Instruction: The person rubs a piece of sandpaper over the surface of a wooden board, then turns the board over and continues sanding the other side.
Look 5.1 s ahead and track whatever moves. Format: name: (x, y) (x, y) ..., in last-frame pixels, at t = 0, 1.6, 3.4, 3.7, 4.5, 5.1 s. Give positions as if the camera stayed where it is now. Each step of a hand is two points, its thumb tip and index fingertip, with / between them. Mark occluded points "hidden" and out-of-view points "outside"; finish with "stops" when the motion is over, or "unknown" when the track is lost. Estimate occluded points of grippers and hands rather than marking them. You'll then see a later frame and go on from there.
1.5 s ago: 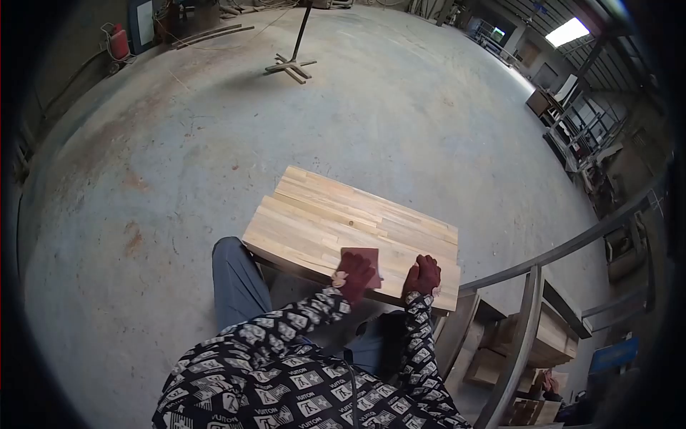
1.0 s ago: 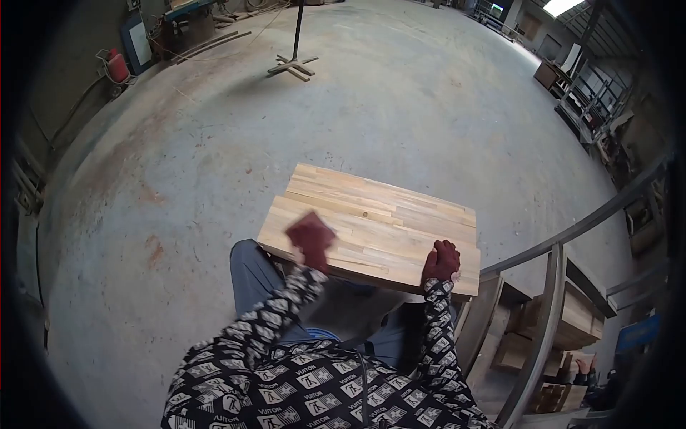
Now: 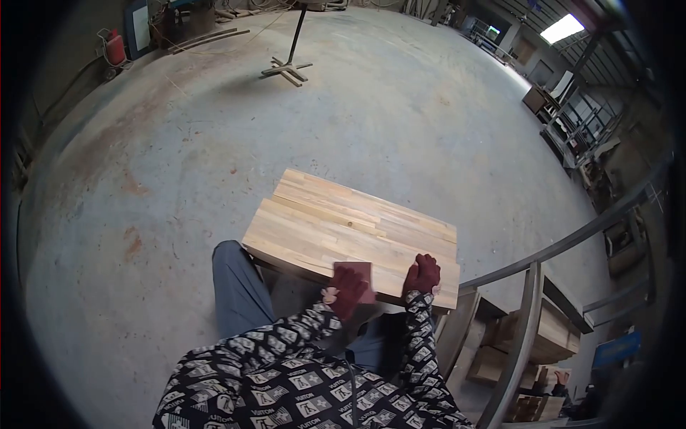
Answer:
reddish-brown sandpaper: (353, 280) (294, 251) (306, 236) (360, 276) (307, 233) (360, 255)
left hand: (355, 294)/(363, 281) (306, 260)/(304, 257) (322, 251)/(317, 238) (364, 289)/(367, 277) (320, 252)/(317, 245) (366, 272)/(366, 258)

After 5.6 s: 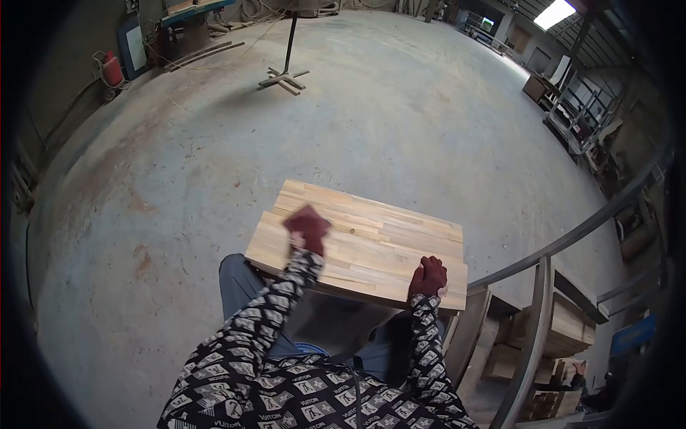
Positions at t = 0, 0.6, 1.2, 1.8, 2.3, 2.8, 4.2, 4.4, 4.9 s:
reddish-brown sandpaper: (307, 224) (276, 221) (310, 249) (359, 278) (322, 239) (273, 231) (334, 265) (273, 231) (344, 273)
left hand: (318, 245)/(314, 235) (297, 234)/(290, 224) (328, 258)/(322, 259) (366, 292)/(367, 278) (341, 253)/(335, 239) (292, 244)/(288, 236) (348, 278)/(347, 266) (290, 240)/(285, 231) (354, 286)/(358, 275)

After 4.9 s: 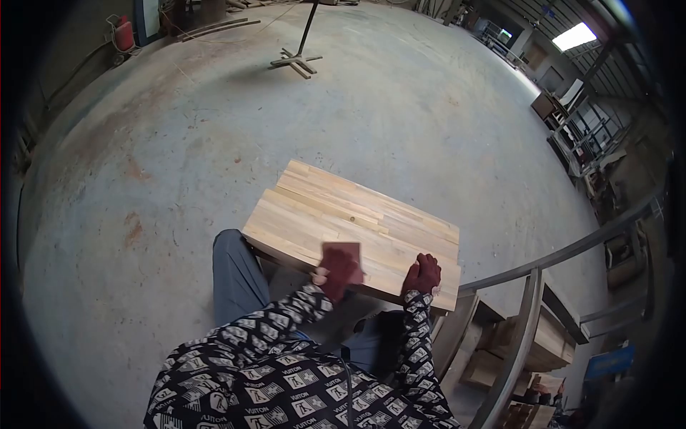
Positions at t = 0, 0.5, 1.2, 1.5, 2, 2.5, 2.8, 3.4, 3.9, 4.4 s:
reddish-brown sandpaper: (342, 261) (322, 235) (310, 211) (358, 260) (332, 228) (278, 210) (330, 221) (298, 209) (290, 229) (349, 273)
left hand: (350, 275)/(355, 265) (338, 253)/(335, 241) (321, 230)/(317, 221) (369, 276)/(372, 263) (345, 247)/(344, 237) (291, 228)/(287, 215) (343, 246)/(340, 230) (314, 229)/(309, 217) (304, 246)/(302, 237) (355, 284)/(358, 271)

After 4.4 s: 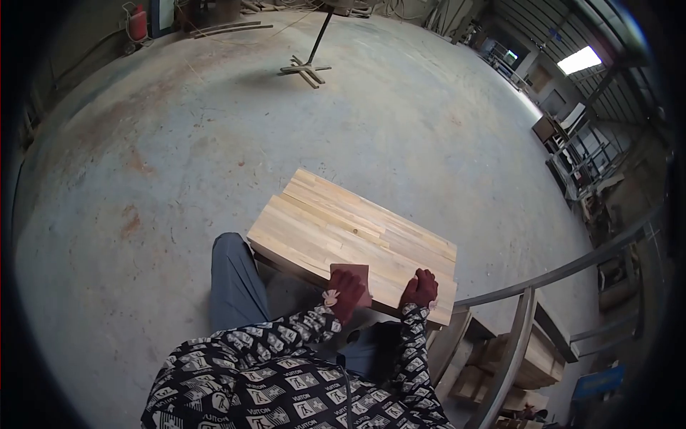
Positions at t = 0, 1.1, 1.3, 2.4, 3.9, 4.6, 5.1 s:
reddish-brown sandpaper: (349, 283) (261, 232) (324, 261) (325, 261) (340, 258) (371, 273) (331, 239)
left hand: (354, 294)/(358, 282) (278, 249)/(275, 234) (330, 277)/(333, 260) (332, 276)/(335, 261) (346, 270)/(344, 265) (378, 282)/(378, 277) (342, 251)/(340, 242)

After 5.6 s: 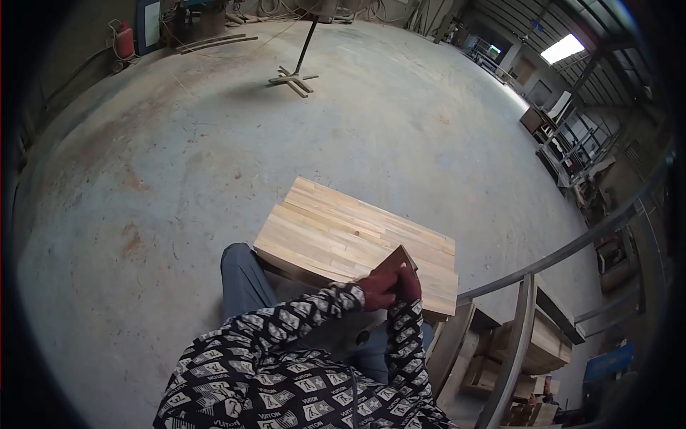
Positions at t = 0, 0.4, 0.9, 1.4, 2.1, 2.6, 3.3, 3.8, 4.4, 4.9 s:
reddish-brown sandpaper: (396, 265) (410, 278) (380, 273) (325, 253) (326, 253) (423, 271) (434, 280) (378, 284) (358, 273) (388, 279)
left hand: (386, 298)/(398, 281) (297, 220)/(282, 205) (297, 218)/(282, 206) (297, 218)/(282, 205) (295, 217)/(282, 205) stops
right hand: (403, 265)/(398, 264) (398, 276)/(401, 262) (365, 282)/(370, 262) (315, 264)/(318, 246) (318, 263)/(318, 245) (406, 272)/(416, 260) (416, 278)/(423, 267) (367, 294)/(370, 276) (343, 288)/(350, 267) (367, 286)/(378, 270)

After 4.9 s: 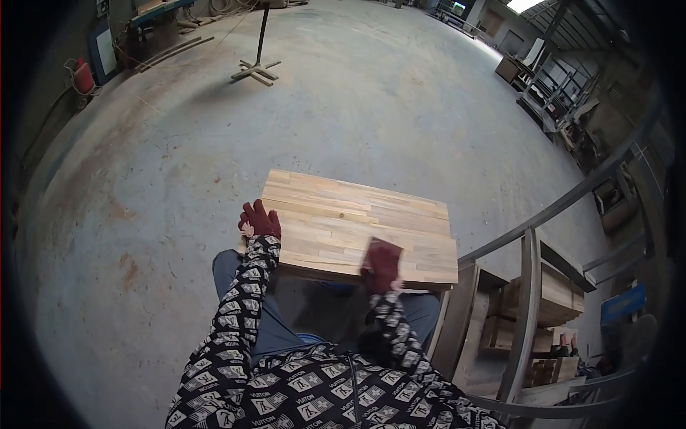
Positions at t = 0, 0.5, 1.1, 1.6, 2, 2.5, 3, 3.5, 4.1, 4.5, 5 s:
reddish-brown sandpaper: (383, 257) (434, 265) (354, 254) (349, 250) (439, 259) (323, 253) (416, 248) (427, 242) (369, 236) (406, 245) (427, 247)
right hand: (363, 268)/(371, 250) (419, 270)/(422, 258) (342, 267)/(347, 251) (335, 261)/(339, 245) (425, 258)/(428, 250) (320, 265)/(319, 250) (391, 253)/(398, 240) (406, 249)/(415, 235) (355, 246)/(356, 233) (389, 251)/(395, 241) (409, 248)/(414, 236)

